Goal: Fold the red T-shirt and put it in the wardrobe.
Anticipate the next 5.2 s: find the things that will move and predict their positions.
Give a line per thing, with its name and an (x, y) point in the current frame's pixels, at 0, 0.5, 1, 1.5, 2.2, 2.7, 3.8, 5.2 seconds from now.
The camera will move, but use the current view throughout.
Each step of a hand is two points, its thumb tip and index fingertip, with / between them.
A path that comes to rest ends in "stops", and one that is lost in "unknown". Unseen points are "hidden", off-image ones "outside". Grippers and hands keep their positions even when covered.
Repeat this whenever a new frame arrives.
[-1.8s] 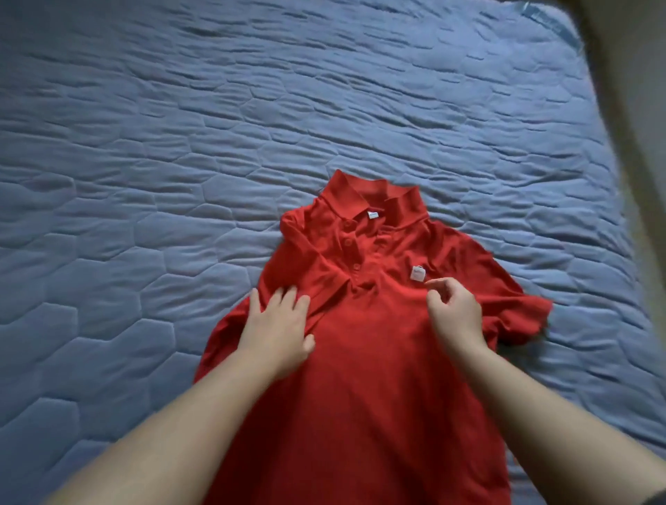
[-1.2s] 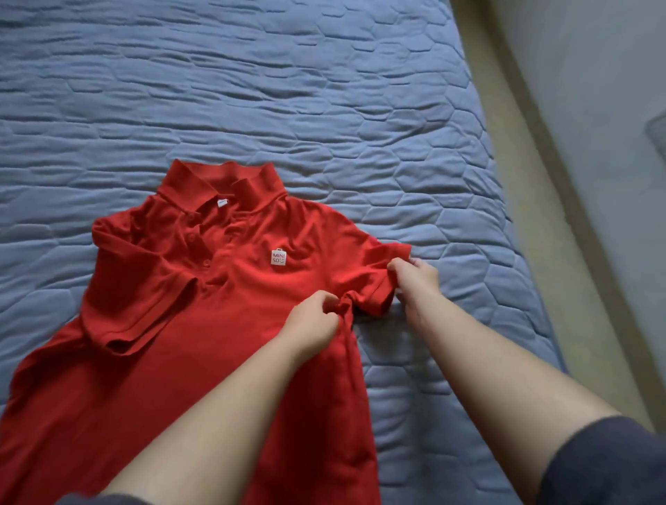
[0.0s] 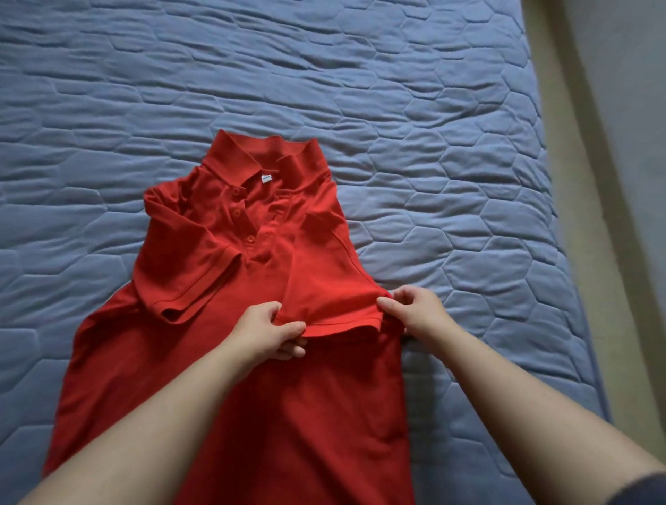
red polo T-shirt: (245, 380) (253, 355) (219, 344) (214, 337) (218, 340) (225, 392) (239, 413) (257, 230)
left hand: (302, 327)/(295, 324) (225, 271)/(218, 248) (152, 290)/(143, 275) (96, 314)/(94, 319) (135, 328)/(142, 323) (98, 453)/(95, 401) outside (230, 298)/(231, 297)
right hand: (376, 302)/(383, 305) (312, 257)/(307, 222) (159, 200)/(183, 206) (176, 194)/(165, 188) (190, 220)/(194, 223) (259, 340)/(251, 296) outside (364, 311)/(375, 311)

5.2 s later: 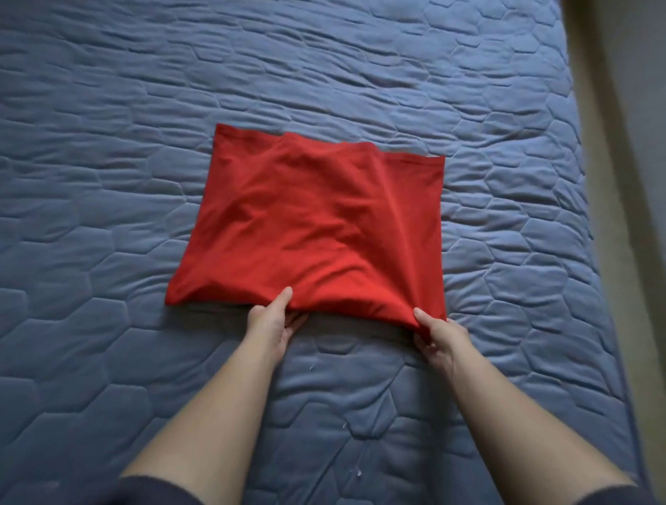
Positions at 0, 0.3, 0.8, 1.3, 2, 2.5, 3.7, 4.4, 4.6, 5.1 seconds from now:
red polo T-shirt: (317, 229) (331, 302) (331, 363) (324, 363) (304, 237) (332, 216) (327, 315) (312, 318) (307, 321) hidden
left hand: (292, 288)/(291, 288) (275, 378)/(278, 380) (284, 451)/(281, 449) (293, 441)/(289, 431) (128, 249)/(144, 255) (181, 297)/(189, 292) (253, 232)/(234, 234) (311, 357)/(310, 355) (295, 356)/(296, 349) unknown
right hand: (411, 311)/(422, 312) (425, 405)/(438, 409) (451, 401)/(479, 385) (326, 286)/(354, 280) (393, 137)/(391, 138) (436, 315)/(431, 296) (413, 272)/(421, 267) (309, 274)/(325, 267) (316, 282)/(319, 281) unknown

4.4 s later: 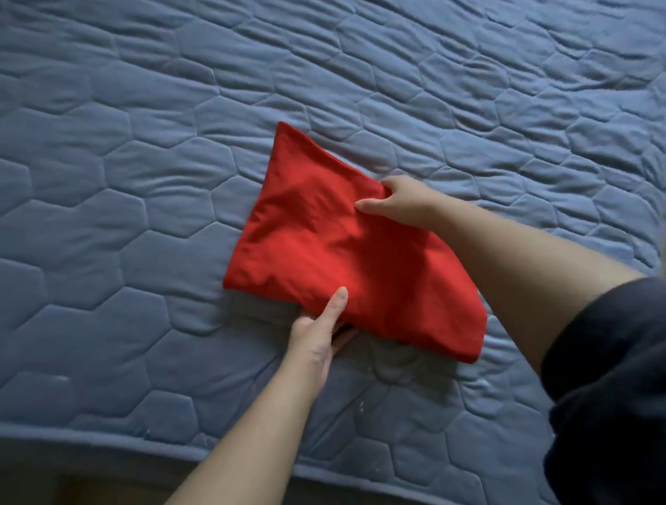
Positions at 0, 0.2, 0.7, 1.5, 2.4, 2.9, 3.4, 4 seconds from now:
left hand: (346, 295)/(344, 293) (335, 289)/(336, 282) unknown
right hand: (354, 205)/(370, 202) (370, 211)/(369, 212) unknown

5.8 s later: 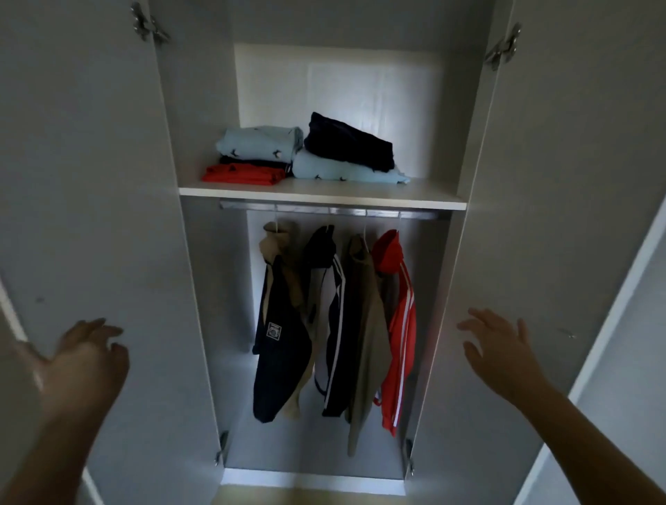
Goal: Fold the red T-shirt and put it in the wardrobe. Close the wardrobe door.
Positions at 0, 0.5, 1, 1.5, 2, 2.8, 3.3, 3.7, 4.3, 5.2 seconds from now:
white wardrobe door: (109, 271) (109, 271) (101, 270) (103, 273) (182, 245) (282, 262) (282, 262) (282, 262) (233, 219) (239, 217)
white wardrobe door: (536, 286) (536, 286) (536, 286) (536, 286) (536, 286) (524, 291) (519, 280) (449, 274) (402, 246) (402, 248)
left hand: (119, 345)/(119, 338) (91, 369)/(90, 342) (33, 345)/outside (28, 297)/(22, 312) (215, 280)/(203, 288) (501, 327)/(505, 328) (616, 310)/(568, 245) (451, 291)/(448, 268) (300, 249)/(301, 238) (306, 241)/(310, 242)
right hand: (465, 339)/(457, 322) (425, 369)/(422, 348) (330, 342)/(322, 330) (196, 348)/(191, 327) (217, 335)/(219, 334) (585, 372)/(575, 367) (584, 344)/(569, 323) (446, 326)/(447, 321) (331, 264)/(328, 264) (328, 247)/(325, 247)

